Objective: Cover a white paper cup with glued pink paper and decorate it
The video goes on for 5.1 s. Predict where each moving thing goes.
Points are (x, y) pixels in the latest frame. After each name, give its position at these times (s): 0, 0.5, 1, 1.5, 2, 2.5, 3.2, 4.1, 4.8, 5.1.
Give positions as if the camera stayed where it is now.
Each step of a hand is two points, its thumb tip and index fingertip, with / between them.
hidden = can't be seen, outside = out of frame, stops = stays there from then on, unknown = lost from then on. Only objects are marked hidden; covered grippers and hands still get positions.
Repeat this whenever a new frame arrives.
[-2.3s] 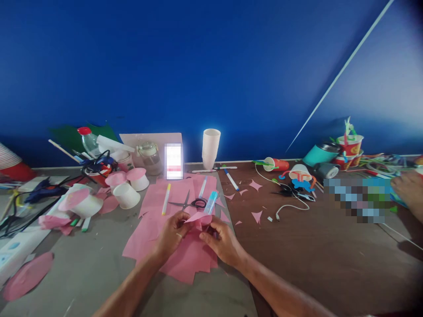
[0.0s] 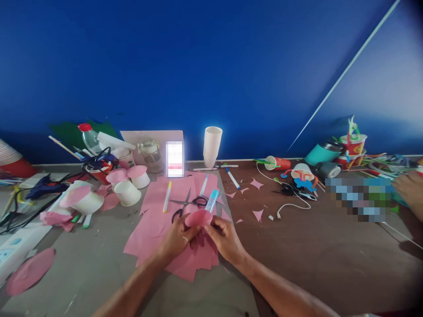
pink paper circle: (199, 218) (199, 220) (198, 221) (198, 230) (199, 231) (208, 231) (194, 243) stops
blue glue stick: (211, 202) (211, 202) (211, 202) (211, 202) (211, 202) (211, 202) (216, 206) (205, 217) (199, 228) (201, 229)
blue glue stick cap: (215, 193) (215, 193) (215, 193) (215, 193) (215, 193) (215, 193) (218, 195) (194, 210) (184, 217) (184, 216)
left hand: (205, 226)/(197, 231) (208, 229)/(200, 235) (207, 229)/(198, 240) (187, 224)/(193, 221) (185, 225)/(193, 222) (198, 224)/(196, 226) (193, 222)/(194, 222) (190, 216)/(193, 210) (186, 213)/(188, 222) (184, 210)/(186, 220)
right hand: (204, 225)/(206, 233) (203, 227)/(203, 231) (203, 229)/(203, 233) (210, 225)/(207, 219) (200, 250)/(199, 217) (211, 215)/(210, 223) (218, 210)/(214, 204) (219, 219)/(212, 215) (202, 236)/(196, 231) (208, 224)/(207, 242)

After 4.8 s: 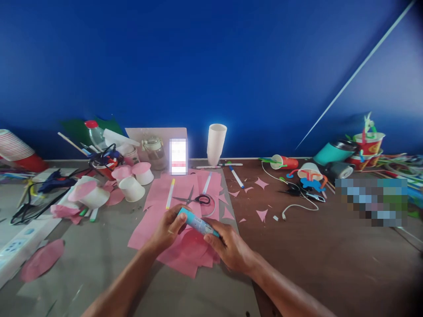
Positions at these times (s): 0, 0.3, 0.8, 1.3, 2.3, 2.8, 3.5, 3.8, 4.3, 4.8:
blue glue stick: (201, 226) (202, 227) (201, 227) (212, 222) (202, 222) (201, 223) (200, 228) stops
blue glue stick cap: (186, 215) (186, 214) (186, 214) (150, 197) (168, 213) (178, 223) stops
left hand: (188, 211)/(190, 220) (186, 207)/(188, 218) (187, 209)/(191, 217) (158, 197)/(154, 198) unknown
right hand: (204, 234)/(198, 229) (210, 223)/(209, 240) (208, 225)/(210, 238) (216, 226)/(209, 227) (211, 232)/(212, 223) (214, 223)/(210, 230) (210, 219)/(209, 248) (211, 223)/(211, 237) (211, 219)/(209, 248) (213, 227)/(204, 235)

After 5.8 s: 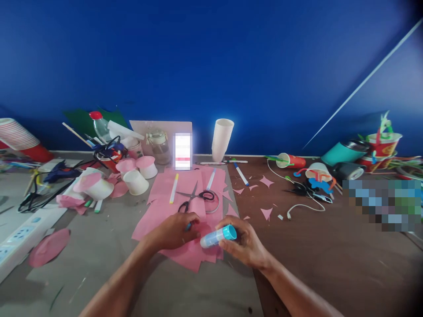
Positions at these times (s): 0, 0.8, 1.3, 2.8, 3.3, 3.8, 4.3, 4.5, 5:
blue glue stick: (219, 236) (209, 246) (209, 239) (216, 236) (223, 232) (224, 230) (224, 230) (223, 231) (225, 228)
blue glue stick cap: (188, 226) (189, 228) hidden hidden (192, 222) (190, 217) (190, 213) (189, 217) (188, 221)
right hand: (217, 240)/(218, 236) (205, 252)/(204, 247) (204, 246)/(210, 245) (214, 239)/(215, 237) (222, 233)/(223, 232) (224, 231)/(224, 229) (224, 232)/(224, 229) (224, 233)/(224, 230) (223, 229)/(224, 227)

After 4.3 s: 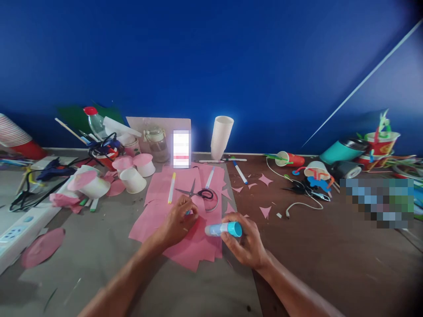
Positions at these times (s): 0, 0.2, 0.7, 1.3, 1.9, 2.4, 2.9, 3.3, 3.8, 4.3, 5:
blue glue stick: (223, 229) (222, 231) (223, 227) (218, 230) (209, 236) (225, 223) (219, 231) (216, 234) (217, 232) (207, 239) (219, 235)
blue glue stick cap: (188, 212) (187, 215) (187, 220) (188, 222) stops
left hand: (195, 212)/(195, 217) (196, 213)/(196, 219) (191, 217)/(192, 221) (191, 221)/(191, 228) (192, 221)/(191, 228) (192, 221)/(190, 229) (191, 222)/(191, 229) (193, 221)/(189, 229) (191, 223)/(190, 232) (192, 224)/(190, 233) (196, 226)/(193, 231)
right hand: (223, 231)/(223, 228) (223, 232)/(223, 230) (222, 228)/(223, 226) (214, 231)/(215, 229) (206, 240)/(206, 235) (226, 220)/(227, 221) (215, 233)/(217, 234) (215, 233)/(216, 232) (216, 233)/(217, 231) (203, 243)/(203, 241) (216, 238)/(217, 235)

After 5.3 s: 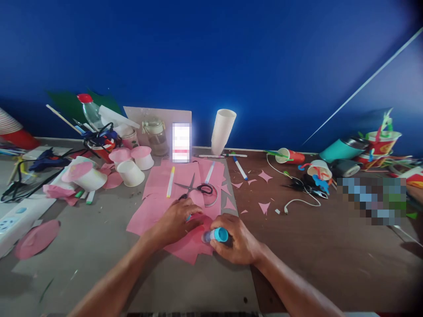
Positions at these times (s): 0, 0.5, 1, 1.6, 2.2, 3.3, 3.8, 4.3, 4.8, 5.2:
blue glue stick: (216, 235) (220, 226) (221, 233) (230, 222) (216, 227) (231, 211) (220, 224) (221, 223) (217, 232) (220, 223)
left hand: (201, 218)/(202, 217) (189, 221)/(194, 222) (194, 216)/(188, 226) (192, 214)/(187, 221) (195, 214)/(190, 223) (192, 215)/(186, 221) (201, 208)/(199, 211) (193, 216)/(191, 219) (193, 214)/(194, 218) (195, 219)/(191, 223)
right hand: (214, 238)/(213, 237) (216, 230)/(216, 227) (217, 236)/(215, 233) (232, 223)/(231, 221) (212, 230)/(213, 227) (232, 212)/(231, 211) (218, 228)/(218, 226) (217, 227)/(218, 225) (214, 236)/(213, 232) (216, 226)/(215, 221)

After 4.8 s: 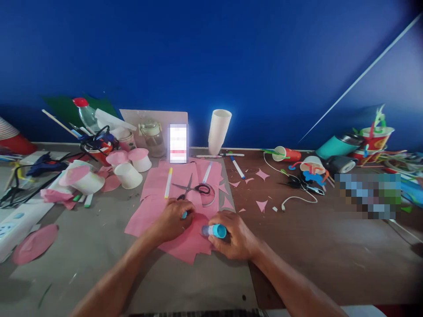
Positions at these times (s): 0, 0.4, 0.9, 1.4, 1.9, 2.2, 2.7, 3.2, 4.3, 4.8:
blue glue stick: (214, 231) (217, 222) (216, 228) (211, 229) (204, 231) (202, 232) (221, 222) (210, 230) (217, 226) (217, 213)
left hand: (190, 214)/(192, 218) (192, 219)/(189, 223) (194, 215)/(187, 223) (192, 217)/(189, 225) (192, 218)/(188, 227) (192, 216)/(186, 224) (191, 215)/(184, 222) (192, 217)/(187, 225) (196, 216)/(198, 221) (190, 205)/(188, 214)
right hand: (211, 235)/(210, 231) (213, 225)/(212, 220) (214, 232)/(211, 227) (208, 233)/(208, 231) (202, 236)/(200, 230) (201, 238)/(198, 231) (222, 224)/(221, 219) (208, 237)/(207, 231) (213, 231)/(212, 226) (215, 216)/(214, 210)

